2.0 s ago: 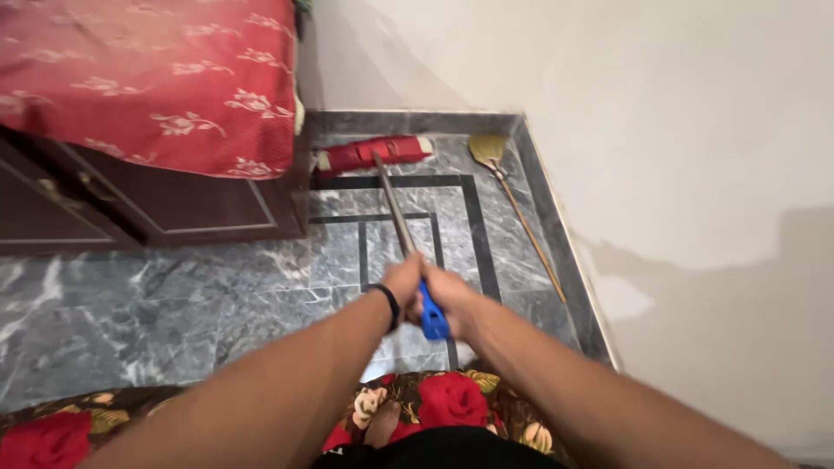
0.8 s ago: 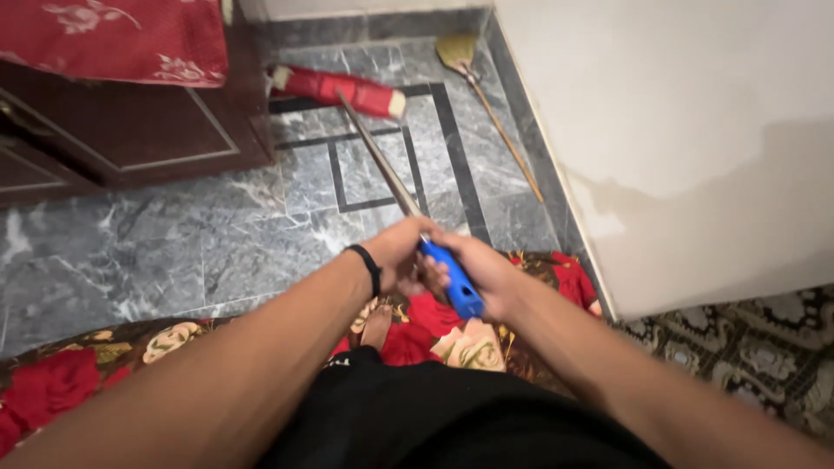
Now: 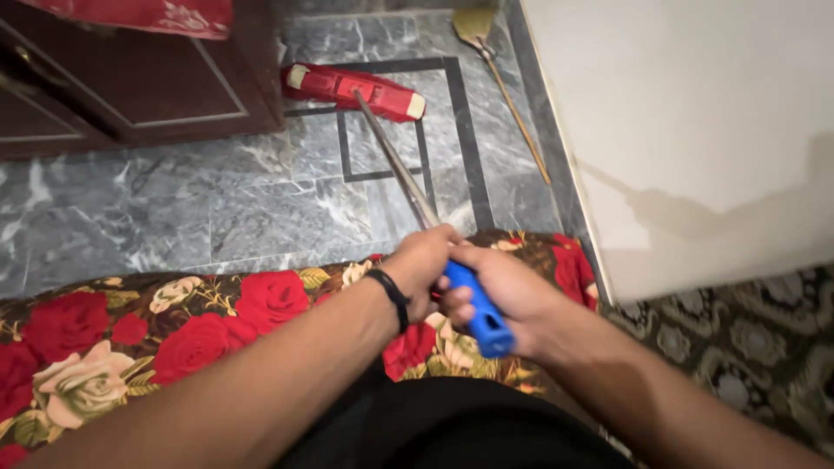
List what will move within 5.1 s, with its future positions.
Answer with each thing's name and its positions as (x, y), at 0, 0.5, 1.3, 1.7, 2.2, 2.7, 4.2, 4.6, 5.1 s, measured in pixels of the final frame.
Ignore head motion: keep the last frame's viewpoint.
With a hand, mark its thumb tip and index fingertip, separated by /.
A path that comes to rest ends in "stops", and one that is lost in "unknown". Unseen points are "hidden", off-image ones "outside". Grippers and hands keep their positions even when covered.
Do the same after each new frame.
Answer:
red flat mop with metal pole and blue grip: (397, 164) (369, 74) (413, 156) (444, 259) (426, 368) outside (379, 422) (398, 280) (397, 234)
left hand: (456, 234)/(461, 251) (404, 131)/(400, 147) (472, 217)/(483, 239) (519, 316)/(537, 348) (518, 429)/(534, 464) outside (468, 463)/outside (463, 317)/(473, 342) (450, 273)/(459, 292)
right hand: (449, 248)/(446, 268) (392, 129)/(385, 143) (466, 235)/(460, 245) (515, 362)/(512, 368) outside outside outside (449, 385)/(443, 410) (438, 324)/(435, 357)

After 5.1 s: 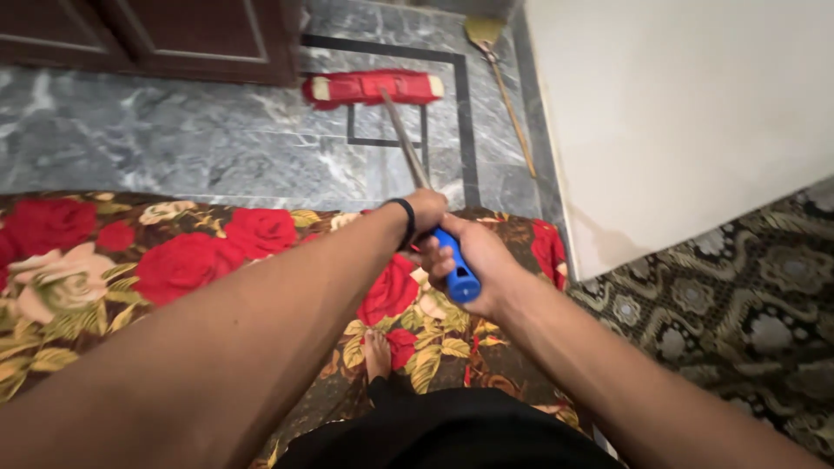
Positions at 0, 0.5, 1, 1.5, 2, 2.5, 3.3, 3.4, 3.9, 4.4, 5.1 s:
red flat mop with metal pole and blue grip: (408, 150) (391, 239) (349, 425) outside (424, 355) (470, 195) (503, 68) (505, 51) (506, 8) (507, 7) outside
left hand: (444, 205)/(449, 224) (440, 287)/(440, 319) (395, 462)/(394, 459) outside (447, 409)/(449, 425) (498, 260)/(498, 290) (518, 135)/(526, 164) (516, 120)/(518, 148) (517, 68)/(521, 90) (507, 61)/(505, 80) (491, 70)/(474, 100)
right hand: (435, 214)/(429, 236) (428, 345)/(416, 372) outside outside outside (485, 288)/(472, 283) (519, 129)/(511, 139) (520, 106)/(516, 110) (521, 57)/(513, 57) (516, 42)/(517, 52) (525, 18)/(526, 29)

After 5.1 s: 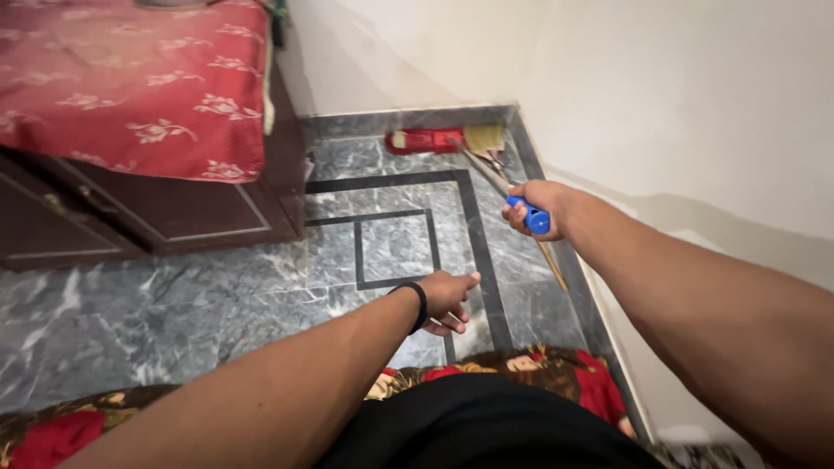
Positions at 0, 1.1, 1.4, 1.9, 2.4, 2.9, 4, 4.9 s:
red flat mop with metal pole and blue grip: (494, 177) (485, 217) (482, 235) (521, 234) (485, 232) (505, 207) (483, 228) (468, 366)
small straw broom with wooden handle: (509, 182) (504, 193) (499, 209) (523, 212) (508, 241) (521, 226) (507, 237) (507, 237)
left hand: (476, 275)/(466, 301) (500, 268)/(497, 301) (514, 266)/(517, 288) (554, 283)/(571, 295) (532, 268)/(539, 281) (549, 245)/(552, 259) (537, 265)/(541, 282) (539, 393)/(562, 409)
right hand: (508, 190)/(510, 206) (508, 265)/(502, 262) (525, 287)/(524, 308) (560, 297)/(571, 310) (539, 282)/(543, 295) (549, 266)/(556, 272) (540, 314)/(544, 302) outside

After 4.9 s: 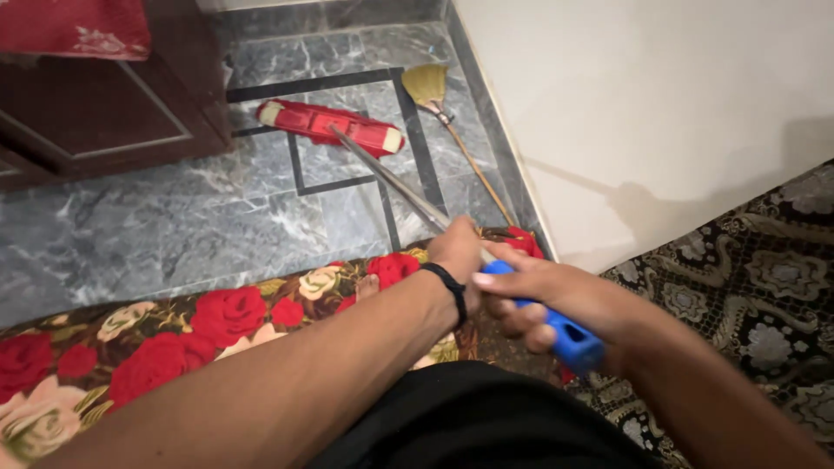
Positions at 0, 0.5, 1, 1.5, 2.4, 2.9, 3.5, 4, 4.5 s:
red flat mop with metal pole and blue grip: (401, 189) (361, 125) (305, 74) (324, 143) (420, 340) (429, 354) (434, 349) (376, 291) (347, 307)
left hand: (466, 222)/(486, 239) (372, 170)/(390, 191) (293, 138)/(321, 160) (346, 159)/(355, 177) (459, 352)/(447, 360) (460, 346)/(444, 353) (451, 331)/(441, 338) (434, 308)/(385, 287) (400, 310)/(384, 298)
right hand: (491, 278)/(477, 252) (386, 173)/(392, 164) (333, 106)/(346, 118) (383, 227)/(388, 213) outside outside outside (478, 443)/(456, 381) (410, 420)/(387, 391)

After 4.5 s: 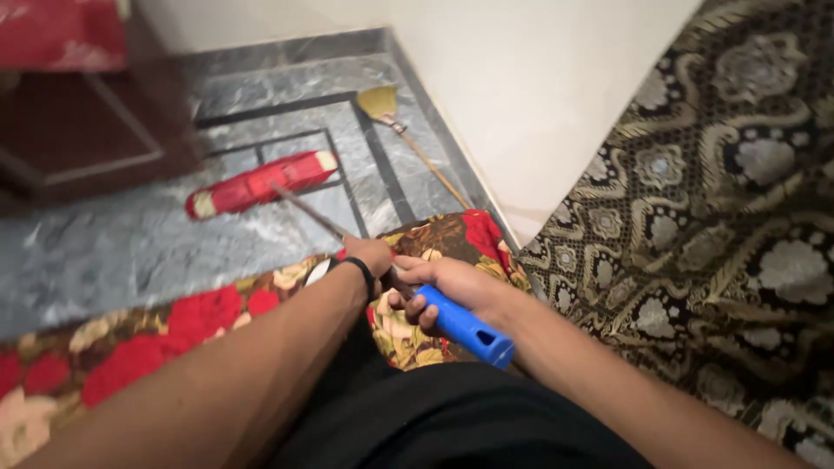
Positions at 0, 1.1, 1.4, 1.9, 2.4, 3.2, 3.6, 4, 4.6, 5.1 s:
red flat mop with metal pole and blue grip: (336, 231) outside outside (367, 417) (334, 310) (297, 165) (288, 145) (309, 194) (341, 299) outside
left hand: (381, 245)/(367, 242) (417, 454)/(413, 450) (438, 467)/outside (408, 404)/(412, 410) (357, 317)/(365, 354) (363, 212)/(365, 219) (320, 184)/(323, 196) (363, 272)/(366, 288) (432, 405)/(439, 445) outside
right hand: (395, 275)/(375, 266) outside outside outside (356, 371)/(350, 344) (340, 195)/(348, 222) (331, 174)/(326, 201) (336, 219)/(345, 227) (364, 329)/(359, 308) outside/(378, 430)

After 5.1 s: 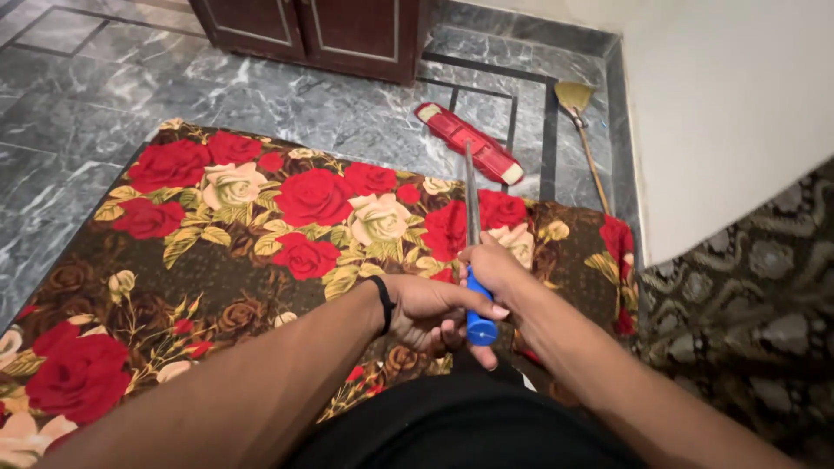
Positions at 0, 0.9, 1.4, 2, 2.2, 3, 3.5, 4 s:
red flat mop with metal pole and blue grip: (472, 208) (475, 217) (488, 162) (501, 196) (499, 219) (501, 153) (515, 84) (511, 38)
left hand: (499, 314)/(479, 340) (521, 321)/(523, 361) (538, 195)/(545, 207) (559, 213)/(568, 224) (562, 235)/(572, 240) (542, 174)/(542, 177) (552, 97)/(561, 104) (538, 52)/(544, 67)
right hand: (461, 255)/(477, 229) (476, 266)/(473, 252) (484, 174)/(483, 184) (503, 203)/(517, 214) (548, 246)/(522, 245) (500, 160)/(502, 170) (513, 99)/(518, 106) (509, 59)/(510, 68)

